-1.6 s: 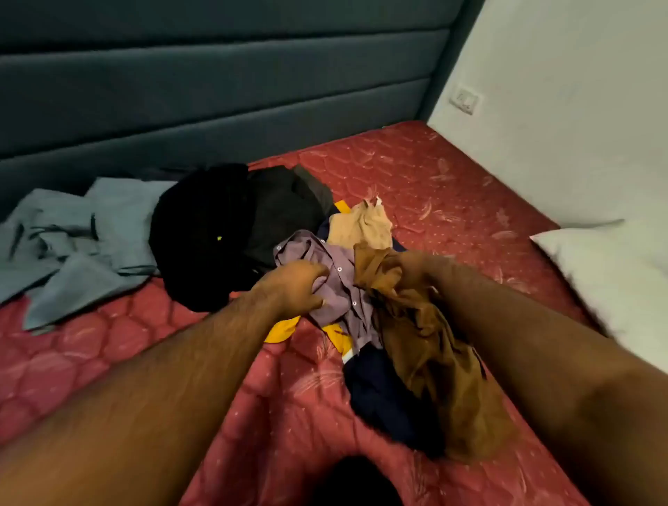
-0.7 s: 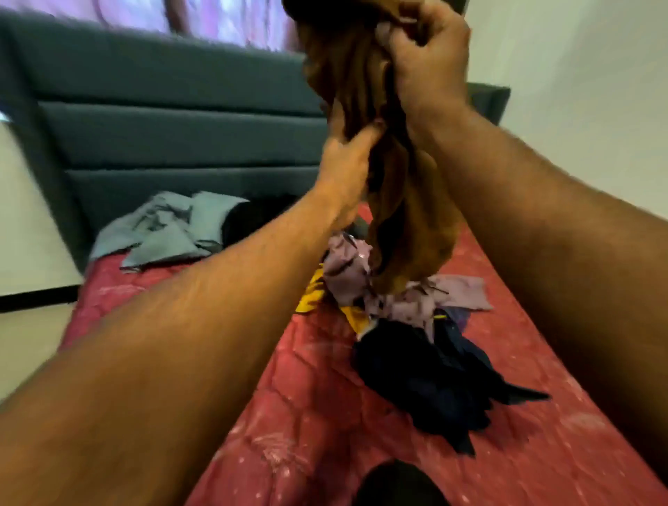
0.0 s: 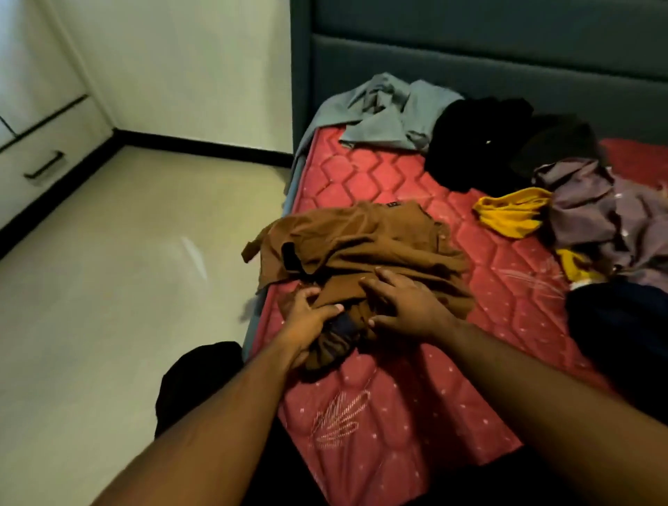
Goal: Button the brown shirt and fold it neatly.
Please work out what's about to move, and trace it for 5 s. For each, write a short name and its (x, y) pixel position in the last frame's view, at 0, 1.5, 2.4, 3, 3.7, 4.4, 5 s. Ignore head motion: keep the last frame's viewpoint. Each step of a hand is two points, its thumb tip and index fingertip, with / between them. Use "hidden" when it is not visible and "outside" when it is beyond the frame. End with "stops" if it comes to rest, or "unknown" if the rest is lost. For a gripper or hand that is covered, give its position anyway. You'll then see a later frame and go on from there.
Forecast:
brown button-up shirt: (360, 261) outside outside (518, 272) (441, 281) (443, 288) (442, 289)

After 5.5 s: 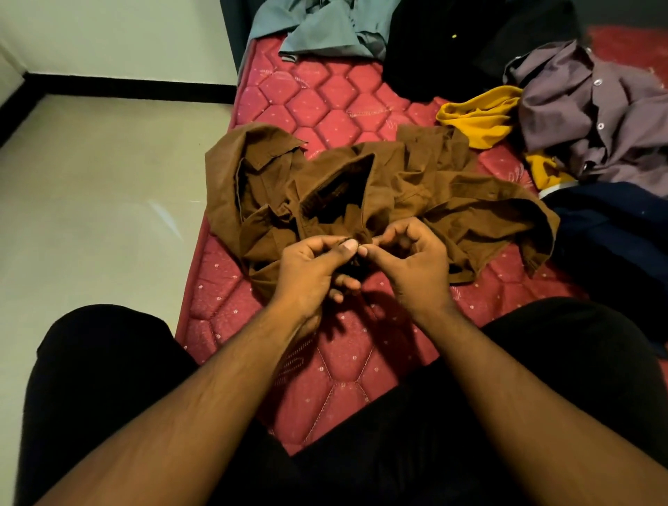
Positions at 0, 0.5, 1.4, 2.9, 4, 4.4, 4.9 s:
brown button-up shirt: (371, 198) (372, 202) (372, 201) (370, 218) (344, 234) (334, 250) (339, 250)
left hand: (353, 243)/(352, 244) (375, 246)/(378, 232) (352, 241)/(365, 243) (214, 211)/(227, 237) (314, 233)/(311, 235) (304, 252)/(294, 260) (303, 235)/(287, 239)
right hand: (363, 247)/(385, 242) (393, 242)/(407, 245) (366, 246)/(367, 233) (387, 267)/(398, 225) (471, 225)/(465, 217) (392, 213)/(417, 192) (423, 291)/(417, 260)

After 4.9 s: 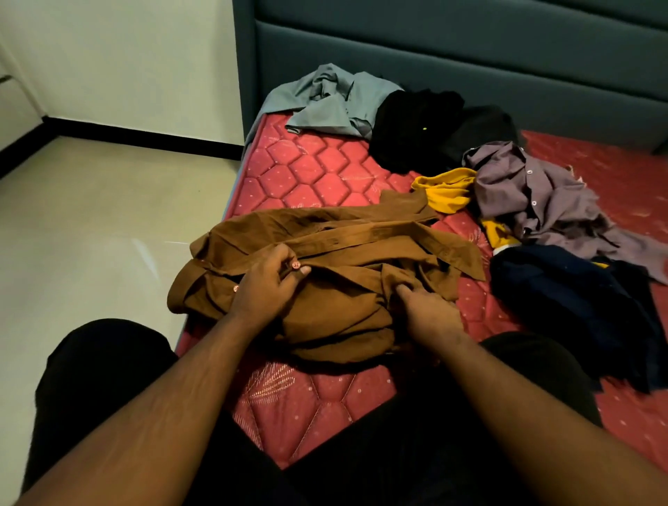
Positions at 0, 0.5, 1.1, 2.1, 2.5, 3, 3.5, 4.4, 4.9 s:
brown button-up shirt: (332, 282) (332, 285) (347, 277) (350, 283) (352, 278) (356, 286) (365, 282) (376, 282) (374, 280)
left hand: (305, 266)/(292, 268) (305, 273)/(283, 292) (251, 222)/(246, 237) (311, 293)/(308, 280) (262, 292)/(252, 255) (286, 319)/(262, 292) (279, 285)/(287, 287) (299, 282)/(296, 306) (292, 300)/(295, 286)
right hand: (400, 321)/(396, 296) (439, 243)/(440, 243) (483, 208)/(474, 210) (442, 262)/(447, 237) (333, 296)/(327, 298) (353, 297)/(354, 296) (310, 323)/(299, 315) (316, 313)/(309, 306) (319, 310)/(315, 306)

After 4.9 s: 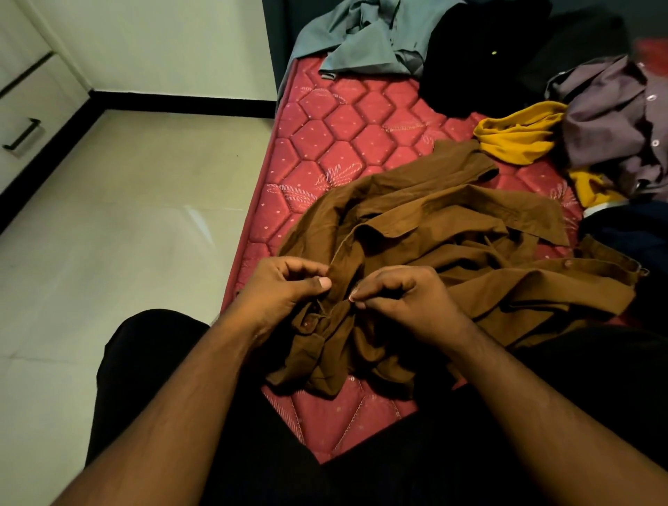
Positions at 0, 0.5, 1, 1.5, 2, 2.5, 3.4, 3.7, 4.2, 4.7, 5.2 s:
brown button-up shirt: (428, 263) (428, 263) (429, 264) (429, 263) (431, 267) (409, 273) (402, 268) (403, 270) (402, 270) (401, 269) (396, 271)
left hand: (329, 286)/(331, 269) (341, 274)/(338, 270) (339, 297)/(345, 278) (348, 304)/(341, 266) (358, 319)/(353, 299) (309, 331)/(303, 321) (369, 290)/(367, 292) (371, 287)/(377, 283) (373, 293)/(375, 279) (368, 318)/(374, 318) (352, 294)/(360, 274)
right hand: (360, 299)/(354, 295) (351, 298)/(349, 292) (357, 292)/(353, 287) (353, 301)/(342, 266) (358, 301)/(365, 302) (377, 328)/(379, 319) (381, 284)/(372, 279) (383, 289)/(380, 280) (382, 291)/(372, 266) (371, 306)/(378, 299) (399, 310)/(396, 302)

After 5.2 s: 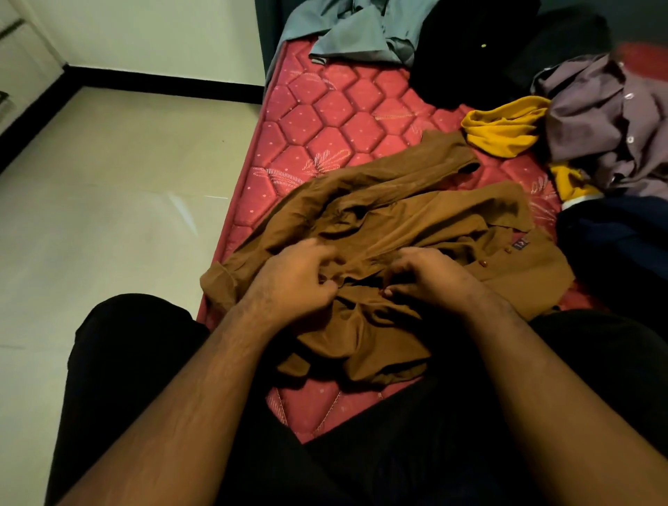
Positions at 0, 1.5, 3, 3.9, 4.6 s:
brown button-up shirt: (381, 256) (379, 254) (373, 266) (363, 265) (365, 263)
left hand: (337, 277)/(345, 257) (375, 276)/(377, 258) (348, 265)/(363, 233) (343, 252)/(346, 248) (359, 258)/(364, 253)
right hand: (383, 294)/(380, 287) (380, 265)/(374, 238) (378, 290)/(367, 279) (368, 274)/(364, 268) (374, 257)/(370, 251)

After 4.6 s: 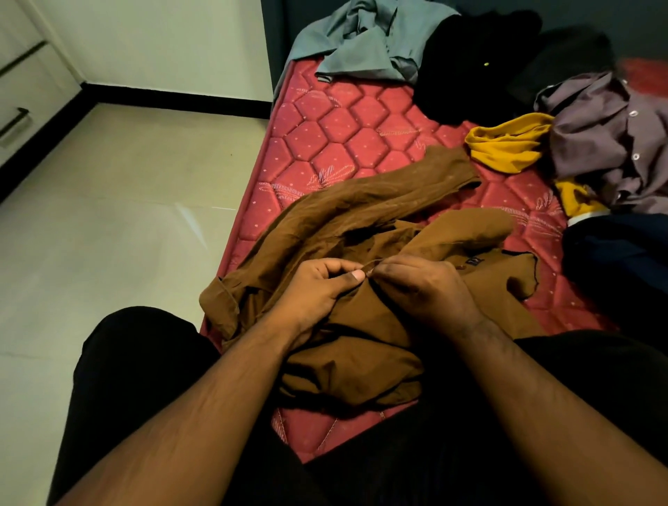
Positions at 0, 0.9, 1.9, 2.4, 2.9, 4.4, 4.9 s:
left hand: (362, 275)/(367, 270) (371, 280)/(378, 262) (372, 262)/(375, 259) (391, 261)/(398, 254) (397, 270)/(409, 260) (380, 279)/(395, 262) (364, 270)/(361, 253)
right hand: (377, 274)/(373, 268) (381, 272)/(385, 271) (422, 274)/(407, 264) (414, 265)/(409, 255) (408, 269)/(409, 268) (398, 278)/(412, 261) (416, 285)/(405, 282)

